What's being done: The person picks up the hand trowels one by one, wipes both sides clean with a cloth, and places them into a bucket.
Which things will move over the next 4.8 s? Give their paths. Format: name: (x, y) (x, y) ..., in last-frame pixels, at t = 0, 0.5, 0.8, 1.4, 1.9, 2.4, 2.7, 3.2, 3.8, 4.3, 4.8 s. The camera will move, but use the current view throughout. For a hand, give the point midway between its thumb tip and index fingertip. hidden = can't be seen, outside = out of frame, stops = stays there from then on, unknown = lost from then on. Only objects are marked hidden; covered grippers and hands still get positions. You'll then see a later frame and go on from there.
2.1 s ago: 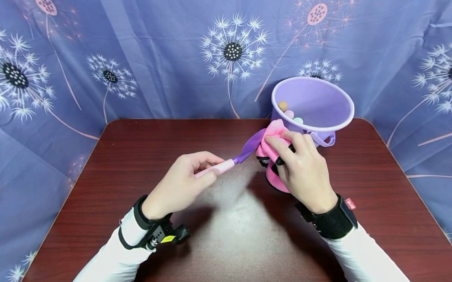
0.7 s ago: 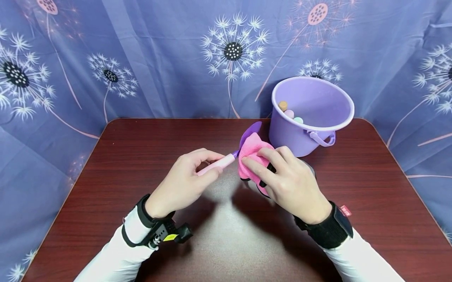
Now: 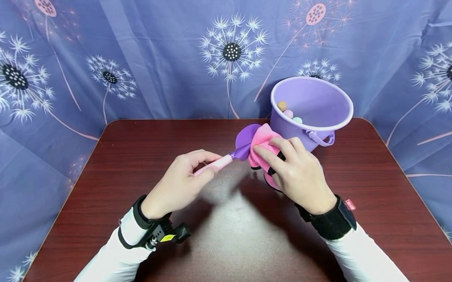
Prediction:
purple hand trowel with pink handle: (232, 156) (233, 159) (234, 159) (232, 156) (231, 152) (231, 152) (231, 152) (232, 155) (234, 162) (235, 163) (235, 167)
pink and dark grey cloth: (268, 154) (276, 150) (278, 149) (270, 155) (262, 164) (257, 169) (255, 170) (256, 171) (271, 159) (278, 155) (279, 155)
left hand: (224, 165) (225, 167) (225, 168) (225, 164) (226, 161) (225, 161) (225, 162) (225, 164) (225, 170) (225, 173) (224, 176)
right hand: (266, 155) (276, 147) (279, 145) (270, 153) (261, 163) (257, 168) (255, 170) (257, 169) (273, 151) (281, 144) (282, 143)

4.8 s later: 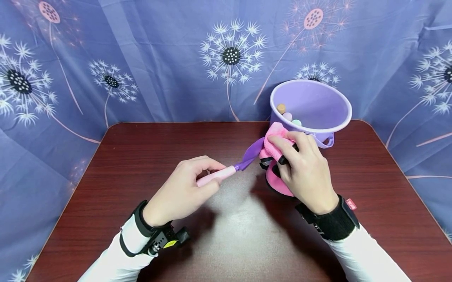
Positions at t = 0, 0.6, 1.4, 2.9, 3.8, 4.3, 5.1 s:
purple hand trowel with pink handle: (235, 168) (236, 167) (235, 163) (233, 167) (232, 163) (231, 158) (230, 155)
pink and dark grey cloth: (278, 157) (269, 162) (258, 165) (275, 154) (274, 156) (263, 164) (253, 174)
left hand: (224, 178) (227, 179) (228, 173) (222, 176) (222, 172) (224, 168) (223, 165)
right hand: (281, 145) (269, 156) (257, 169) (275, 148) (274, 148) (262, 161) (251, 174)

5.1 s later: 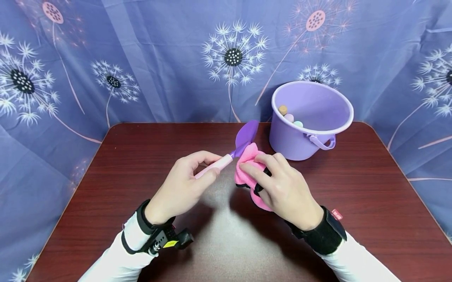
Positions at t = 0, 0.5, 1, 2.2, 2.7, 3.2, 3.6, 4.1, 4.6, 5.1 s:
purple hand trowel with pink handle: (232, 156) (232, 152) (233, 137) (269, 91) (286, 89) (296, 94) (295, 102) (294, 110) hidden hidden
pink and dark grey cloth: (254, 175) (250, 182) (250, 188) (253, 192) stops
left hand: (225, 166) (224, 162) (224, 147) (260, 95) (279, 85) (290, 89) (294, 99) (293, 104) (292, 104) (292, 108)
right hand: (252, 175) (249, 183) (249, 191) (250, 195) (251, 195) stops

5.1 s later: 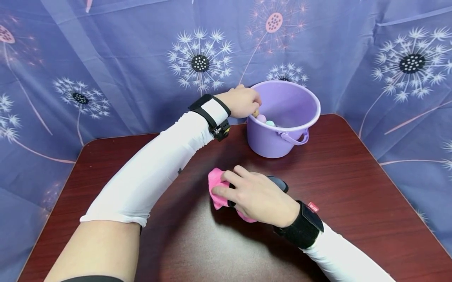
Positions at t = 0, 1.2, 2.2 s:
pink and dark grey cloth: (232, 193) (229, 192) (211, 192)
left hand: (262, 108) (236, 101) (194, 128)
right hand: (230, 196) (227, 189) (211, 164)

